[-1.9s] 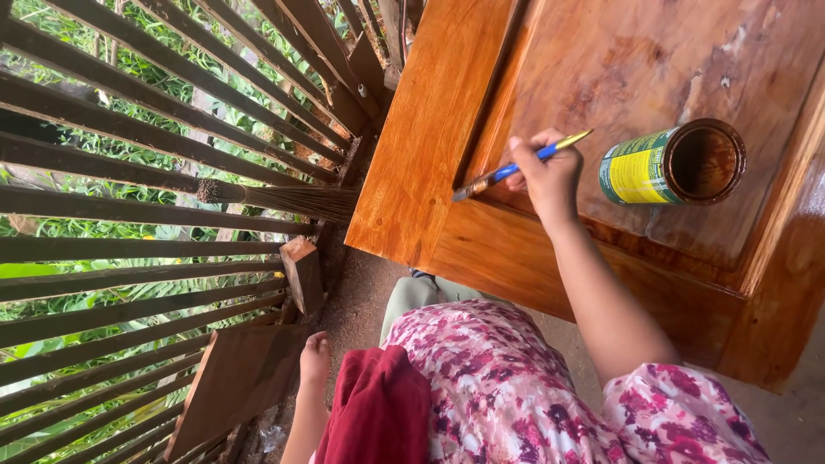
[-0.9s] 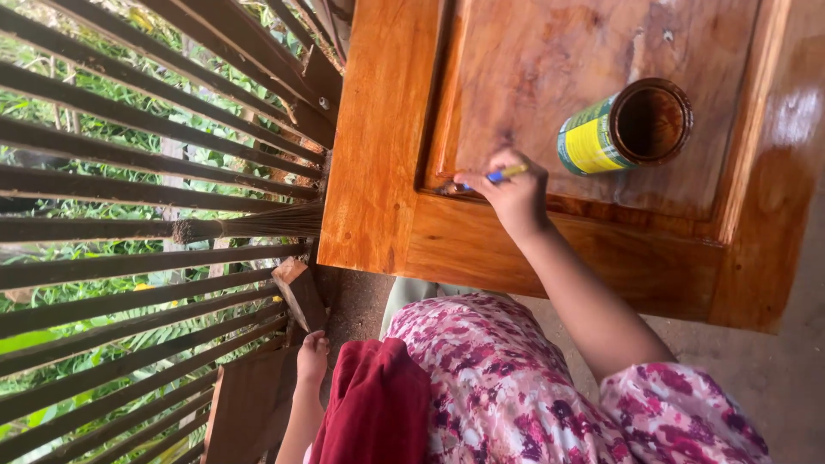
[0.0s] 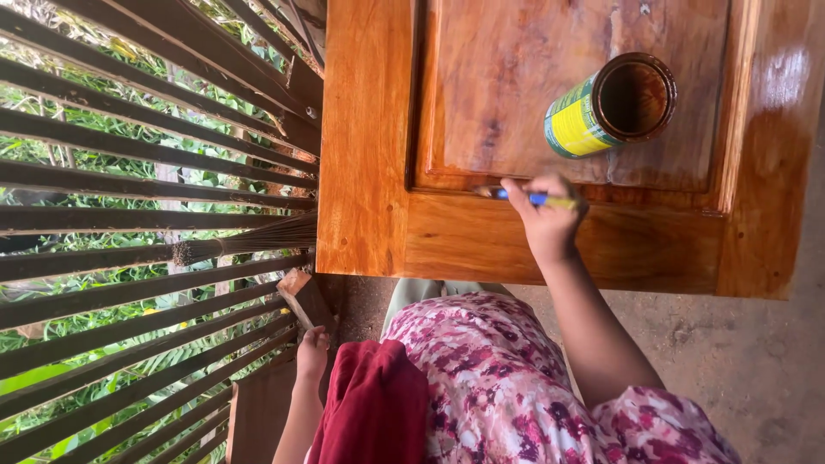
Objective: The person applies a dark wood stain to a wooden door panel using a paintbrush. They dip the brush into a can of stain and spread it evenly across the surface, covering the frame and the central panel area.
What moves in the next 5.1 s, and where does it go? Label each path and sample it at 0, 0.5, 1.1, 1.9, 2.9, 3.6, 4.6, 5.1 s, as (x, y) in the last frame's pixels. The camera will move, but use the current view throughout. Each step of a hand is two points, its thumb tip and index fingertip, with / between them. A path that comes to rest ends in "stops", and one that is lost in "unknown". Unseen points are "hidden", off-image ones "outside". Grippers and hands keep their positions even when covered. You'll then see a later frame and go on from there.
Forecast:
blue and yellow paintbrush: (521, 196) (465, 131) outside (447, 175) (407, 158) (505, 160) outside (494, 184)
left hand: (323, 333)/(324, 326) (323, 357)/(324, 348) (323, 358)/(323, 351) (326, 339)/(326, 333) (329, 344)/(328, 339) (324, 333)/(325, 326) (322, 341)/(323, 334) (321, 329)/(321, 323)
right hand: (507, 182)/(528, 194) (461, 139)/(474, 125) outside (444, 179)/(451, 167) (393, 140)/(408, 148) (502, 172)/(506, 169) outside (493, 188)/(504, 182)

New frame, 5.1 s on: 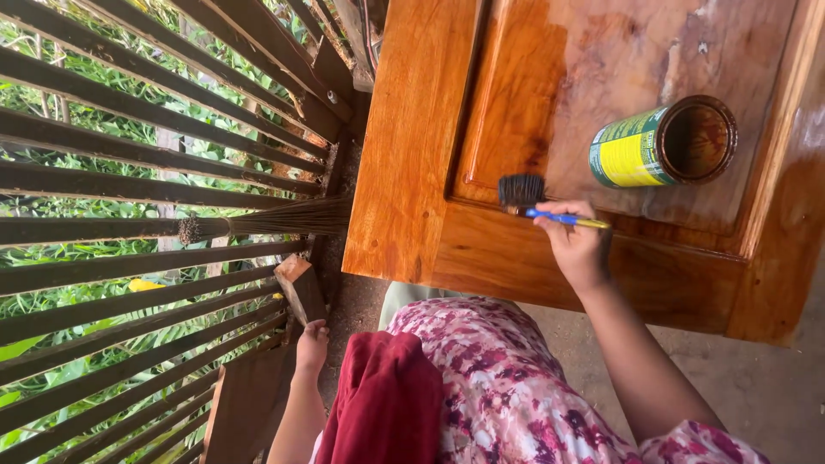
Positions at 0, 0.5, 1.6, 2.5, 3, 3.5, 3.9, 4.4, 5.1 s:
blue and yellow paintbrush: (541, 213) (562, 109) (460, 195) (496, 132) (502, 133) (487, 139) (578, 119) (612, 148) (572, 148)
left hand: (324, 326)/(324, 319) (323, 324)/(324, 317) (330, 332)/(330, 326) (329, 321)/(330, 314) (330, 322)/(330, 315) (332, 308)/(332, 301) (331, 315)/(331, 308) (330, 305)/(331, 299) (329, 317)/(330, 311)
right hand: (540, 216)/(552, 212) (555, 109)/(565, 107) (462, 204)/(456, 194) (483, 111)/(495, 106) (502, 97)/(519, 86) (476, 118)/(491, 105) (559, 100)/(569, 96) (601, 153)/(606, 143) (575, 150)/(590, 148)

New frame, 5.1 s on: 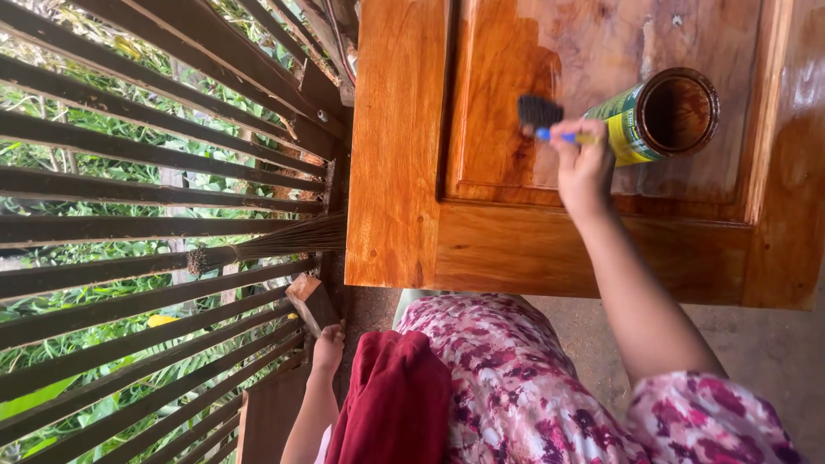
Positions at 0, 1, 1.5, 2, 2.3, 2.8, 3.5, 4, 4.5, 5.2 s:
blue and yellow paintbrush: (552, 131) (524, 8) (493, 137) (491, 56) outside (416, 208) (385, 156) (414, 140) (376, 120) (582, 193)
left hand: (340, 330)/(341, 324) (345, 347)/(345, 340) (343, 338)/(343, 331) (339, 348)/(339, 340) (336, 367)/(336, 360) (337, 342)/(337, 335) (343, 366)/(341, 360) (334, 342)/(333, 334) (341, 377)/(340, 371) (360, 350)/(363, 346)
right hand: (556, 134)/(569, 130) outside (504, 121)/(517, 124) (503, 24)/(522, 17) outside (424, 220)/(425, 209) (385, 176)/(387, 184) (414, 124)/(420, 118) (380, 126)/(385, 156) (589, 191)/(597, 174)

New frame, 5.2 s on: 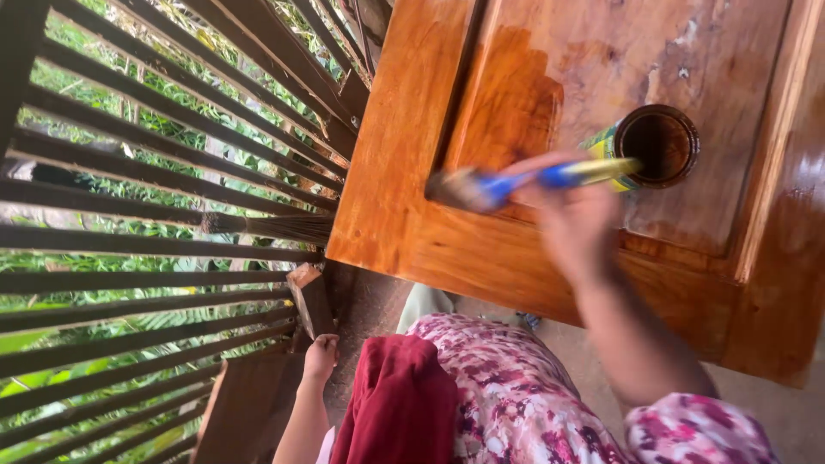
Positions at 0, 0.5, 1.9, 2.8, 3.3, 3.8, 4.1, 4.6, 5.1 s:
blue and yellow paintbrush: (518, 182) (815, 160) (671, 149) outside outside outside outside outside outside
green and yellow can of wood stain: (642, 148) (642, 148) (633, 154) outside outside outside outside outside outside
left hand: (335, 338)/(339, 336) (432, 370)/(427, 380) (664, 194)/(618, 134) outside outside outside outside outside outside
right hand: (525, 181)/(533, 166) (821, 137)/outside (656, 157)/(673, 147) outside outside outside outside outside outside

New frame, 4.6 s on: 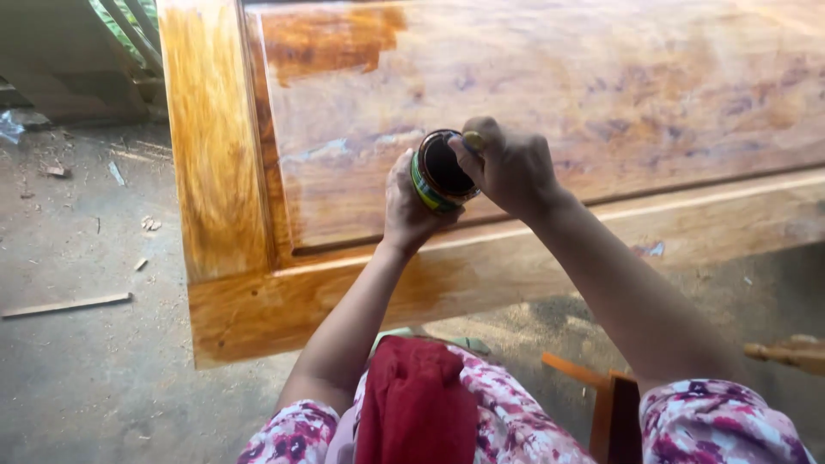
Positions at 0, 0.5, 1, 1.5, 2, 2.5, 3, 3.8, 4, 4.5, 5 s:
blue and yellow paintbrush: (464, 144) (530, 61) (538, 15) outside (491, 21) (483, 18) (486, 19) outside outside outside outside
green and yellow can of wood stain: (445, 171) (493, 102) (486, 54) (480, 40) (474, 41) (469, 49) (469, 52) stops
left hand: (460, 208)/(412, 152) (509, 134)/(462, 91) (508, 82)/(452, 46) (495, 72)/(449, 28) (499, 64)/(444, 36) (498, 67)/(444, 40) (494, 75)/(441, 48) (486, 85)/(437, 53) stops
right hand: (456, 147)/(474, 135) (523, 62)/(538, 48) outside outside (484, 24)/(489, 14) (475, 27)/(480, 18) (479, 28)/(484, 21) outside outside outside outside

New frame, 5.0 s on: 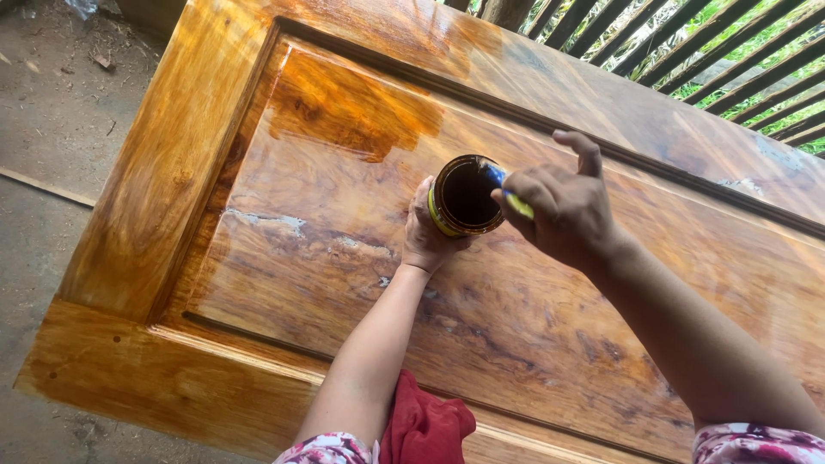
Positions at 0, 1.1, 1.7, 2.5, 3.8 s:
blue and yellow paintbrush: (505, 188) (572, 65) (763, 143) (493, 31) (688, 86)
right hand: (494, 192)/(510, 187) (604, 48)/(607, 55) (814, 130)/outside (505, 2)/(512, 12) (722, 61)/(730, 60)

